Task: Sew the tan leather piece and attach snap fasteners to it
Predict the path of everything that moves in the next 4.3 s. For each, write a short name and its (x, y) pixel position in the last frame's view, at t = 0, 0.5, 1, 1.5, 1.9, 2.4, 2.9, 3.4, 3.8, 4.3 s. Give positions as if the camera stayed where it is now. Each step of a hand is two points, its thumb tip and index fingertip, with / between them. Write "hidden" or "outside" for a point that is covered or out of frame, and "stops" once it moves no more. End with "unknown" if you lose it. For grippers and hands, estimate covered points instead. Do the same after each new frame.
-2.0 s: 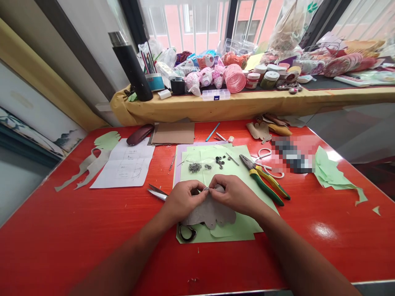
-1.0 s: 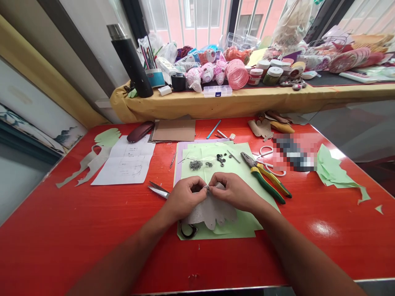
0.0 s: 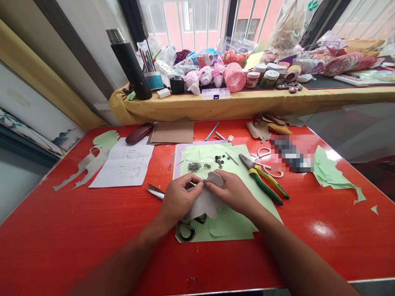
right hand: (206, 183)/(213, 187) (208, 182)/(211, 185) (209, 182)/(218, 186) (208, 183)/(217, 186) (210, 183)/(215, 187) (209, 180)/(209, 180) (209, 182)/(205, 184) (208, 185)/(206, 189) (209, 185)/(209, 184) (211, 178)/(211, 180)

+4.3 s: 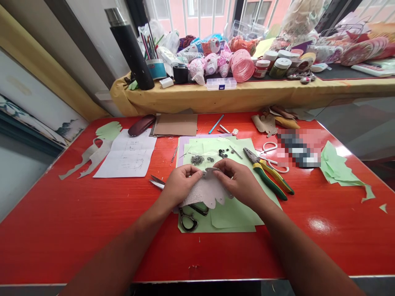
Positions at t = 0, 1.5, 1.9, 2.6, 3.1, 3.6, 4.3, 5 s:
scalloped gray-tan leather piece: (207, 190) (208, 195) (209, 197) (209, 196) (209, 183) (202, 168) (202, 177) (206, 179)
left hand: (205, 171)/(202, 176) (208, 175)/(205, 180) (209, 176)/(206, 181) (209, 176)/(207, 181) (205, 167)/(202, 172) (197, 161)/(197, 163) (197, 162)/(198, 164) (202, 166)/(202, 168)
right hand: (215, 171)/(215, 173) (212, 179)/(212, 181) (219, 182)/(210, 184) (213, 179)/(211, 181) (223, 162)/(215, 163) (208, 176)/(204, 169) (212, 175)/(209, 159) (212, 170)/(211, 172)

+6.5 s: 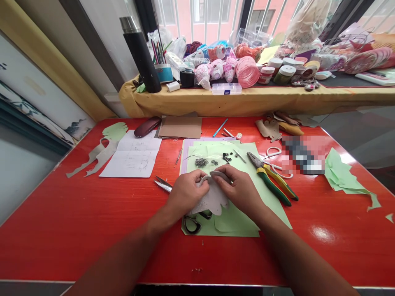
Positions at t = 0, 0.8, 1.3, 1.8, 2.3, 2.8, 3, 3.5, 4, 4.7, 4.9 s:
scalloped gray-tan leather piece: (212, 196) (211, 193) (210, 196) (210, 203) (211, 202) (211, 205) (210, 203) (210, 204) (211, 203) stops
left hand: (206, 181)/(209, 182) (208, 176)/(207, 180) (207, 180)/(205, 184) (211, 184)/(208, 188) (212, 186)/(209, 189) (213, 188)/(210, 189) (212, 187)/(209, 188) (215, 190)/(211, 189) (212, 188)/(210, 189) (217, 186)/(211, 186) (219, 188)/(212, 187)
right hand: (215, 176)/(213, 177) (216, 172)/(214, 176) (215, 178)/(210, 179) (214, 188)/(213, 193) (216, 185)/(216, 190) (216, 185)/(215, 190) (213, 186)/(215, 189) (216, 187)/(216, 191) stops

